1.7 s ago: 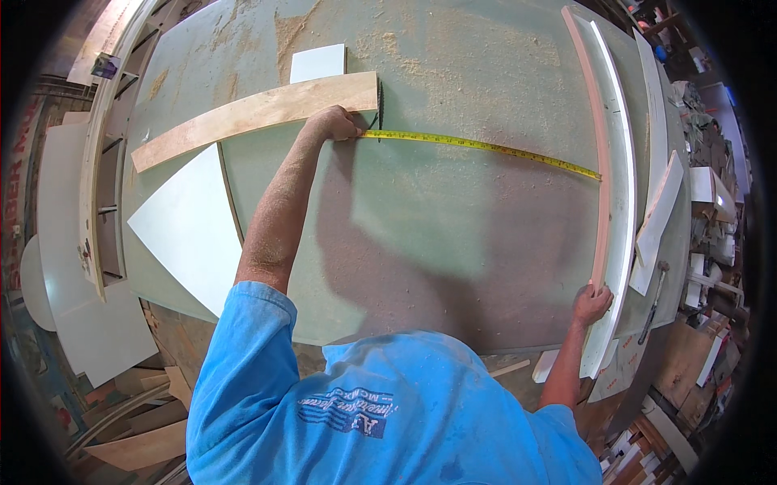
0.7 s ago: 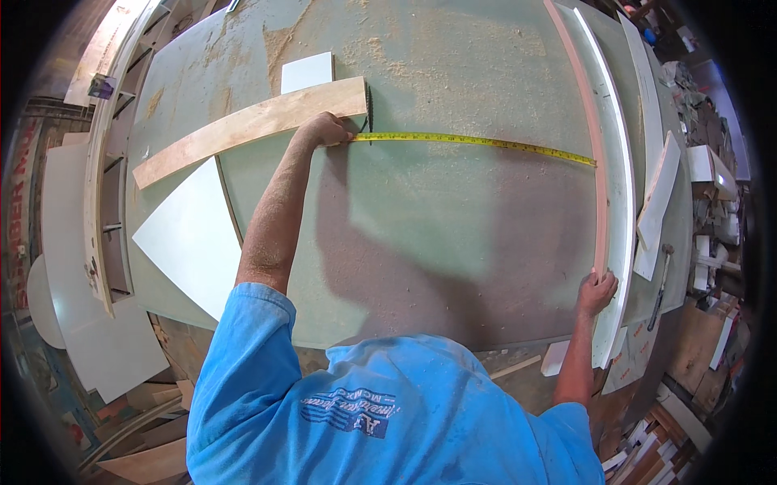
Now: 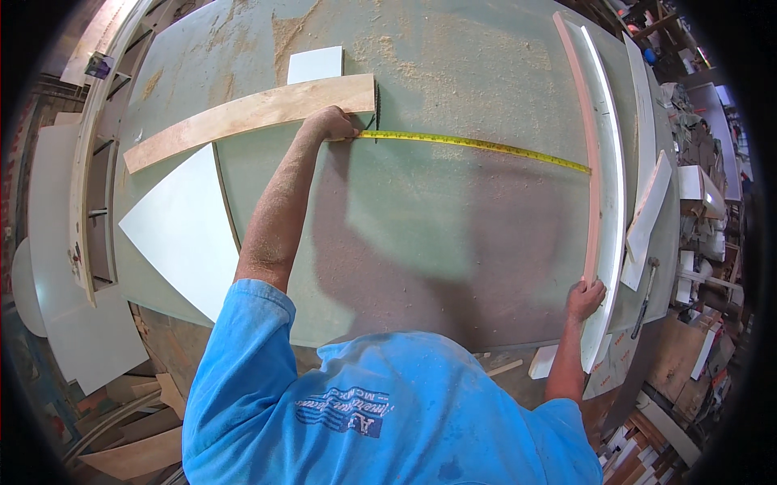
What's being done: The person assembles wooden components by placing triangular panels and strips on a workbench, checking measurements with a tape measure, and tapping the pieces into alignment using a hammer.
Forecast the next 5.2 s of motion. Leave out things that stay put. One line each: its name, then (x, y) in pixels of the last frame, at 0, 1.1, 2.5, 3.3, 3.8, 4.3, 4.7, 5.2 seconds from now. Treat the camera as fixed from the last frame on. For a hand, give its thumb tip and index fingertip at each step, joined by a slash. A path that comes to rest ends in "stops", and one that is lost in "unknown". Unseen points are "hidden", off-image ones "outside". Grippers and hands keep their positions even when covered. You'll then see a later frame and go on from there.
blue tape measure with yellow blade: (353, 131) (356, 132) (295, 214) (316, 226) (323, 232) (335, 161) (351, 135) (355, 132)
long white board with wooden side rails: (608, 179) (608, 177) (616, 242) (591, 230) (587, 213) (593, 203) (606, 180) (606, 178)
left hand: (356, 137)/(348, 131) (358, 136)/(350, 127) (297, 203)/(290, 211) (316, 201)/(309, 212) (321, 218)/(315, 226) (334, 162)/(321, 163) (353, 138)/(343, 136) (359, 134)/(346, 127)
right hand: (584, 278)/(596, 281) (585, 278)/(596, 280) (552, 298)/(572, 305) (579, 361)/(569, 348) (574, 367)/(572, 351) (604, 364)/(603, 369) (609, 299)/(616, 302) (584, 274)/(600, 274)

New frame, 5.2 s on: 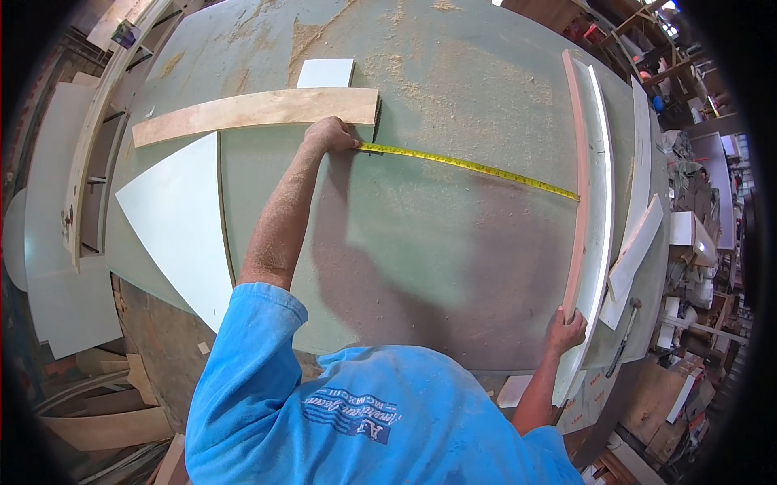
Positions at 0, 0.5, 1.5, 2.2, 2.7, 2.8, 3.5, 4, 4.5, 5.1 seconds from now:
blue tape measure with yellow blade: (352, 143) (353, 142) (288, 258) (304, 292) stops
long white board with wooden side rails: (595, 216) (597, 214) (589, 269) (580, 289) (580, 289) (580, 289) (574, 292) (578, 288) (577, 292) (590, 250)
hammer: (626, 335) (626, 335) (626, 335) (626, 335) (624, 339) (623, 331) (627, 339) (599, 356) (585, 347) (625, 247)
left hand: (356, 146)/(346, 138) (357, 149)/(349, 135) (292, 244)/(280, 255) (335, 269)/(305, 261) (546, 304)/(528, 284) (565, 291)/(543, 273) (564, 263)/(549, 267) (564, 263)/(550, 265) (565, 263)/(550, 266) (571, 236)/(559, 240)
right hand: (562, 309)/(578, 310) (564, 301)/(574, 309) (562, 329)/(576, 333) (548, 431)/(554, 435) (604, 372)/(614, 372) (607, 360)/(619, 358) (618, 349)/(618, 346) (595, 373)/(594, 366) (582, 363)/(586, 363) (621, 270)/(619, 270)

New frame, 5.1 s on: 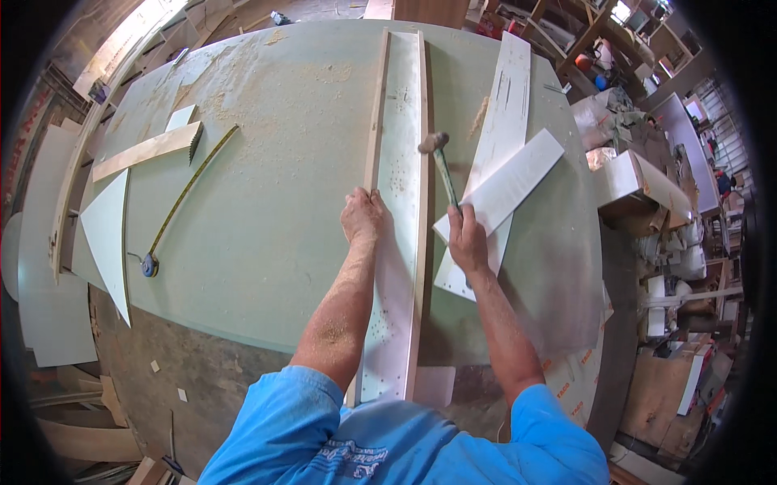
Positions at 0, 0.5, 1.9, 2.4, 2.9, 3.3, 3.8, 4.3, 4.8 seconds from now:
blue tape measure with yellow blade: (149, 264) (149, 264) (149, 264) (149, 264) (149, 264) (149, 264) (149, 264) (158, 269) (237, 333)
hammer: (447, 179) (468, 65) (511, 341) stops
left hand: (375, 192)/(364, 202) (376, 183)/(366, 193) (363, 301)/(349, 296) (372, 319)/(353, 307) (262, 425)/(258, 426) (228, 429)/(233, 433) (218, 409)/(224, 414) (139, 328)/(154, 331) (129, 285)/(146, 288)
right hand: (451, 211)/(457, 216) (450, 98)/(455, 105) (515, 378)/(519, 375) (462, 402)/(463, 401) (329, 419)/(343, 418) (225, 370)/(233, 361) (156, 276)/(157, 242) (163, 278)/(162, 264) (243, 334)/(244, 323)

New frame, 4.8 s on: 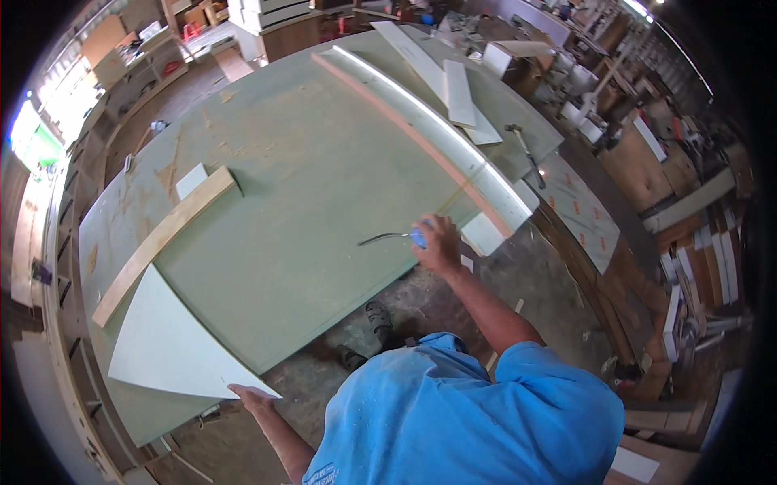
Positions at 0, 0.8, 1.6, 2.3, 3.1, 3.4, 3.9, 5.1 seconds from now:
blue tape measure with yellow blade: (420, 236) (502, 167) (499, 160) stops
white triangular panel: (172, 348) (245, 325) (336, 250) (405, 223) (397, 216) stops
plain plywood strip: (159, 239) (159, 239) (159, 239) (159, 239) (159, 239) (159, 239) (163, 237) (291, 177)
left hand: (228, 384)/(243, 380) (326, 365)/(342, 372) (341, 294)/(362, 304) (387, 256)/(391, 282) (383, 248)/(380, 268) (232, 226)/(223, 227) (204, 226)/(188, 200) (354, 170)/(335, 149)
right hand: (418, 245)/(417, 228) (500, 170)/(500, 158) (459, 243)/(456, 246) (515, 276)/(513, 277) (530, 238)/(535, 238) (525, 236)/(530, 232) (541, 278)/(546, 279) (531, 262)/(533, 261)

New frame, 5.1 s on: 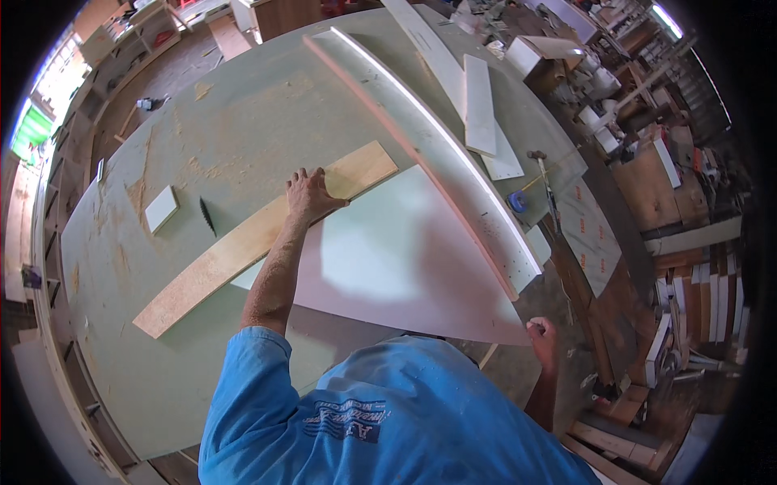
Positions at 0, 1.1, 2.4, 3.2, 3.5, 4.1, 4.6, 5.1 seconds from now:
plain plywood strip: (265, 230) (279, 223) (277, 231) (280, 237) (281, 236) (278, 232) (263, 227) (263, 227)
short white board with wood-coloured back: (480, 104) (480, 104) (372, 110) (358, 94) (364, 104) stops
left hand: (343, 206)/(322, 175) (336, 211)/(304, 188) (329, 202)/(301, 193) (331, 202)/(303, 192) (335, 198)/(307, 190) (335, 195)/(309, 190) (270, 304)/(255, 310) (228, 439)/(246, 434)
right hand: (529, 326)/(531, 323) (491, 171)/(503, 169) (398, 113)/(400, 105) (384, 118)/(386, 107) (389, 125)/(393, 107) (446, 188)/(456, 176) (459, 214)/(463, 202) (424, 192)/(428, 183)

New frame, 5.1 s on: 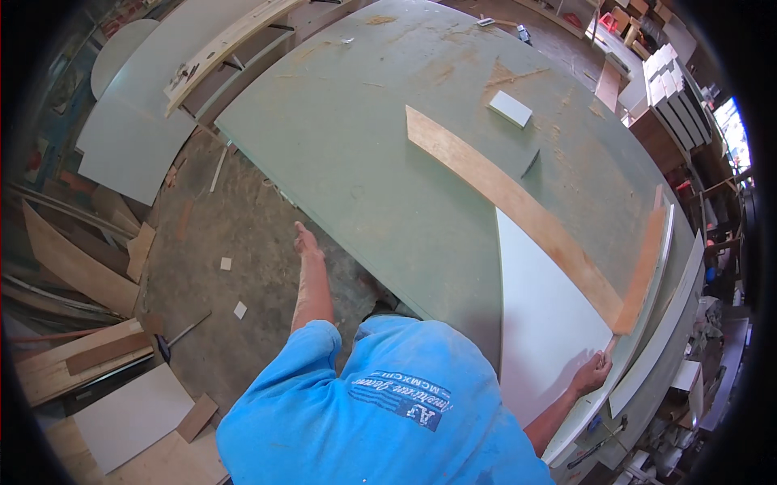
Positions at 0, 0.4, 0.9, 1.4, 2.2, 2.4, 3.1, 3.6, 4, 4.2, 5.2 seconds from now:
white triangular panel: (544, 325) (544, 325) (544, 325) (536, 349) (531, 347) (532, 346) (546, 323) (548, 320) (551, 316) (552, 314) (555, 310)
plain plywood strip: (520, 206) (520, 206) (520, 206) (529, 219) (528, 229) (526, 227) (520, 216) (522, 210) (525, 208) (526, 205) (530, 199)
left hand: (293, 222)/(298, 240) (272, 182)/(285, 182) (276, 172)/(272, 182) (565, 271)/(569, 253) (594, 285)/(587, 262) (593, 284)/(587, 265) (599, 274)/(593, 253) (601, 270)/(596, 247) (603, 266)/(597, 244) (604, 264)/(598, 241) (606, 259)/(600, 237)
right hand: (601, 349)/(604, 348) (571, 347)/(579, 348) (540, 388)/(548, 392) (484, 376)/(518, 379) (487, 364)/(528, 371) (487, 364)/(529, 372) (498, 356)/(541, 357) (503, 351)/(546, 352) (508, 346)/(551, 346) (510, 344)/(553, 343) (514, 337)/(557, 338)

